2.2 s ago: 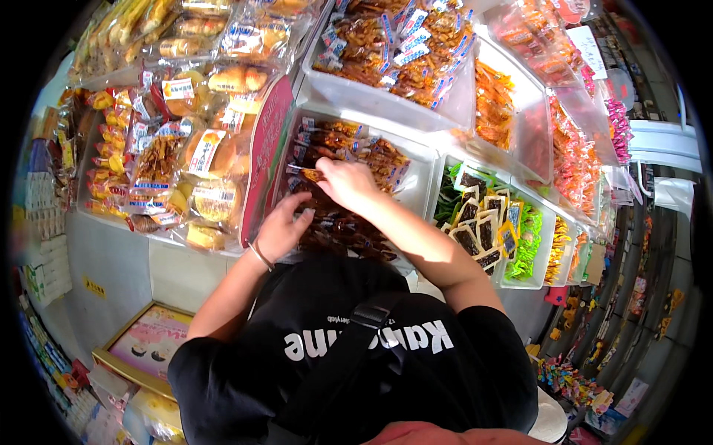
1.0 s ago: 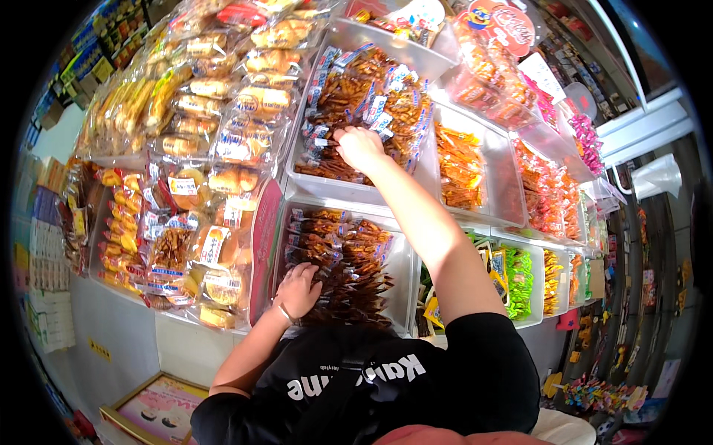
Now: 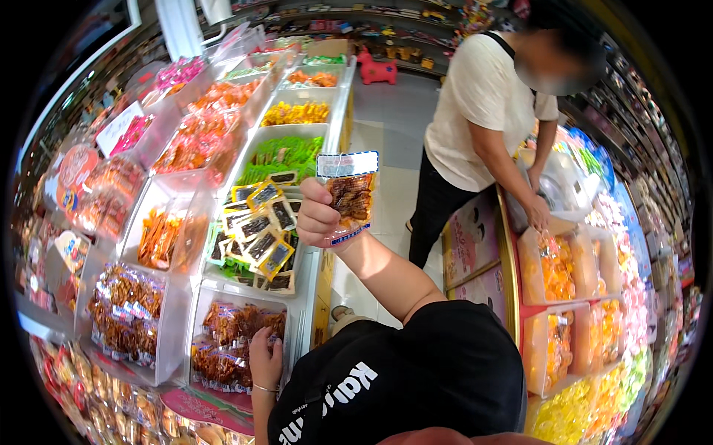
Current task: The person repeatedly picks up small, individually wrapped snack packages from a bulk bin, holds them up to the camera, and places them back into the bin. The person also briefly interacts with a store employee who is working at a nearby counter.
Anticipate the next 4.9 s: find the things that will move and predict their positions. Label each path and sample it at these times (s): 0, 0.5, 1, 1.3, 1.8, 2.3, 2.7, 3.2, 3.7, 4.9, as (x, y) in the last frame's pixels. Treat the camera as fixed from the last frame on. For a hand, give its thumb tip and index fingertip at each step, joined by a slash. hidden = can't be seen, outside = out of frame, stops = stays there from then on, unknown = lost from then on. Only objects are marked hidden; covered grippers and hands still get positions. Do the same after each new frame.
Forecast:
clear packet of brown snack strips: (349, 197) (393, 208) (260, 320) (255, 316) (239, 337) (213, 367) (212, 369) (216, 364) (198, 376) (240, 372)
clear packet of brown snack strips: hidden hidden hidden hidden hidden (140, 306) (123, 296) (136, 288) (176, 347) (231, 372)
left hand: (277, 343)/(269, 330) (288, 339)/(282, 323) (259, 316)/(259, 319) (256, 324)/(254, 325) (237, 340)/(237, 332) (211, 368)/(210, 362) (212, 370)/(209, 366) (214, 366)/(212, 360) (197, 377)/(188, 371) (247, 376)/(256, 365)
right hand: (336, 181)/(331, 199) (384, 189)/(370, 210) (264, 304)/(269, 293) outside/(426, 432) (258, 394)/(265, 406) (150, 312)/(144, 308) (134, 290)/(135, 288) (130, 297)/(137, 292) (155, 330)/(161, 335) (235, 365)/(219, 365)

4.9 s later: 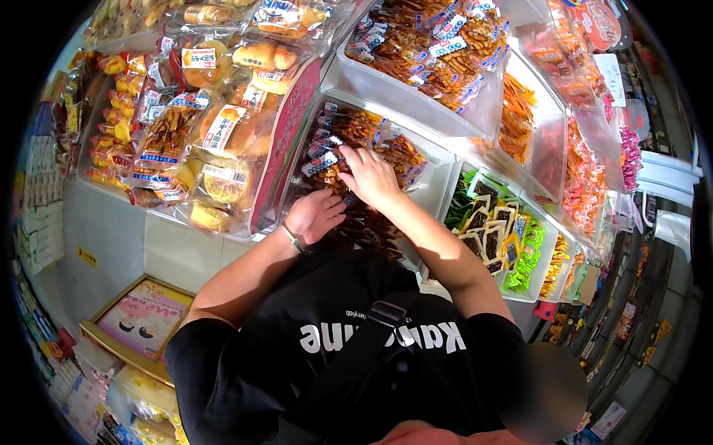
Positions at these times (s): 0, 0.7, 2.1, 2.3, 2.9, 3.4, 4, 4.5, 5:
clear packet of brown snack strips: (457, 69) (457, 69) (456, 68) (449, 72) (508, 172) (373, 171) (357, 152) (355, 157) (363, 184)
clear packet of brown snack strips: hidden hidden hidden hidden (481, 79) (481, 79) (449, 72) (522, 92) (537, 202)
left hand: (327, 188)/(334, 190) (330, 174)/(340, 178) (335, 195)/(339, 185) (337, 189)/(343, 181) (363, 195)/(371, 185) (355, 194)/(377, 174) (350, 150)/(354, 138) (346, 157)/(352, 145) (357, 186)/(366, 169)
right hand: (345, 174)/(347, 150) (361, 175)/(372, 160) (440, 84)/(446, 83) (450, 69)/(453, 66) (506, 182)/(487, 184) (401, 153)/(398, 152) (452, 73)/(470, 61) (535, 103)/(523, 95) (523, 171)/(518, 202)

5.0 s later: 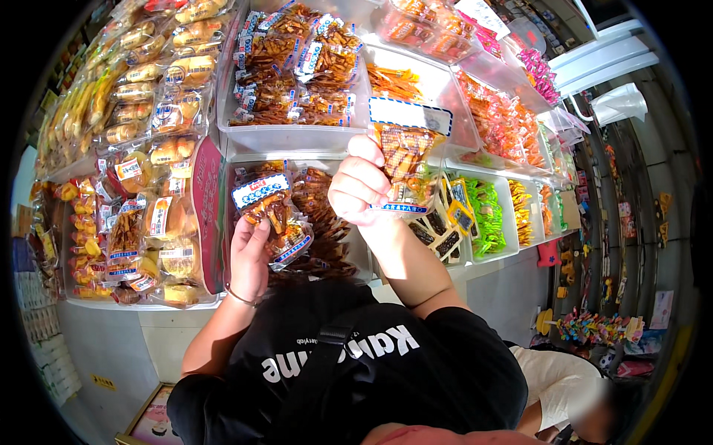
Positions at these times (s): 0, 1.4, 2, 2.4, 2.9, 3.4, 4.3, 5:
clear packet of brown snack strips: (405, 154) (264, 227) (271, 223) (271, 223) hidden hidden hidden hidden
clear packet of brown snack strips: hidden (329, 63) (329, 63) (329, 63) (333, 62) (336, 111) (320, 191) (367, 213)
left hand: (264, 221)/(269, 205) (259, 251)/(252, 240) (257, 249)/(256, 221) (256, 246)/(256, 217) (279, 248)/(272, 220) (291, 223)/(292, 194) (317, 219)/(317, 190) (347, 226)/(341, 216)
right hand: (372, 137)/(383, 163) (269, 238)/(255, 209) (296, 240)/(297, 212) (292, 227)/(294, 217) (333, 83)/(336, 72) (344, 110)/(340, 102) (301, 259)/(315, 227) (321, 268)/(351, 255)

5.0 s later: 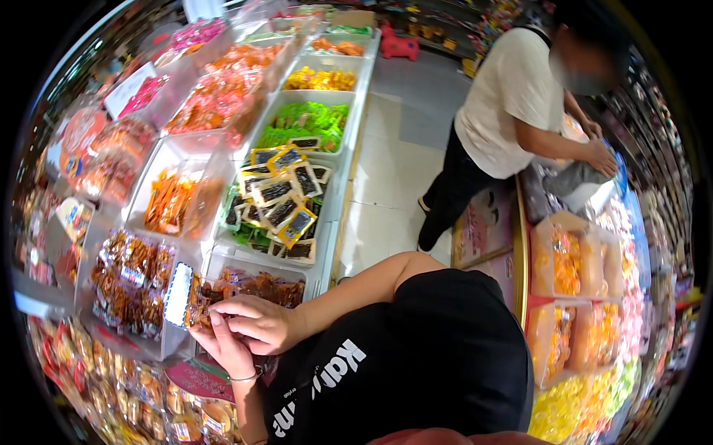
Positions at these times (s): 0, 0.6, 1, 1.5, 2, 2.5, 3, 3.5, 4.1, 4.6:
clear packet of brown snack strips: (199, 301) (215, 287) (226, 271) (242, 278) (214, 337) (211, 353) (216, 337) (231, 308) (261, 298) (271, 291)
clear packet of brown snack strips: (137, 263) (137, 263) (137, 263) (137, 263) (137, 263) (140, 261) (156, 233) (333, 136) (285, 262) (274, 285)
left hand: (212, 315)/(209, 313) (217, 299)/(214, 296) (230, 287)/(226, 278) (236, 306)/(234, 275) (208, 339)/(203, 325) (208, 353)/(202, 344) (214, 337)/(207, 327) (225, 308)/(221, 298) (257, 287)/(258, 275) (237, 297)/(256, 277)
right hand: (240, 341)/(225, 324) (245, 333)/(236, 320) (257, 320)/(247, 307) (252, 301)/(236, 269) (185, 283)/(186, 285) (153, 266)/(151, 266) (158, 215)/(157, 219) (299, 128)/(312, 141) (270, 237)/(277, 250) (271, 275)/(288, 267)

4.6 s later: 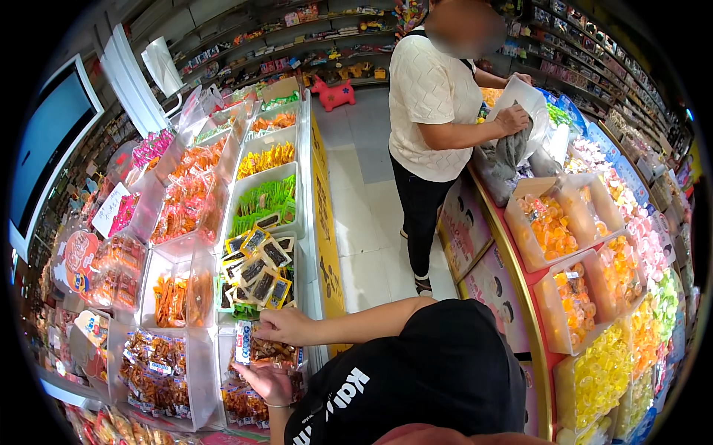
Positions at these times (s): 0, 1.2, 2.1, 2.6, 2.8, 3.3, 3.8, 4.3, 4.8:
clear packet of brown snack strips: (264, 350) (265, 375) (280, 398) hidden hidden hidden hidden hidden hidden
clear packet of brown snack strips: (265, 345) (260, 375) (282, 397) hidden hidden hidden hidden hidden hidden
clear packet of brown snack strips: hidden hidden (160, 362) (160, 362) (161, 353) (209, 399) (206, 409) (217, 408) (224, 416)
clear packet of brown snack strips: hidden hidden hidden hidden hidden (157, 367) (157, 367) (157, 367) (164, 350)
left hand: (239, 361)/(252, 343) (290, 381)/(289, 378) (287, 418)/(269, 417) (296, 405)/(264, 410) (288, 402)/(257, 408) (227, 397)/(219, 399) (207, 407)/(203, 394) (216, 408)/(213, 398) (222, 417)/(221, 410)
right hand: (257, 336)/(272, 328) (271, 370)/(254, 366) (291, 395)/(271, 393) (206, 383)/(202, 382) (166, 353)/(153, 345) (204, 388)/(195, 388) (178, 377)/(217, 407) (195, 402)/(196, 393) (169, 352)/(162, 345)

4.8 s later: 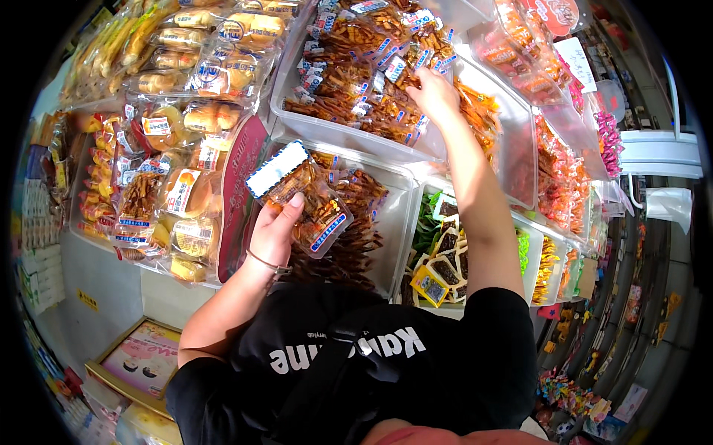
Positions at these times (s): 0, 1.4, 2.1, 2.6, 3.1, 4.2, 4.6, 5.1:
clear packet of brown snack strips: (300, 197) (316, 233) (296, 245) (299, 247) hidden hidden hidden hidden
clear packet of brown snack strips: (413, 77) (325, 229) (299, 250) (302, 245) hidden hidden hidden hidden
left hand: (299, 196)/(309, 179) (317, 257)/(326, 219) (278, 251)/(276, 221) (276, 244)/(286, 215) (281, 252)/(289, 218) (279, 242)/(278, 209) (274, 250)/(276, 215) (279, 253)/(285, 214)
right hand: (411, 87)/(422, 79) (323, 266)/(335, 220) (301, 262)/(297, 235) (322, 234)/(320, 229) (318, 230)/(321, 229) (323, 219)/(322, 215) (331, 204)/(329, 195) (396, 99)/(400, 89)

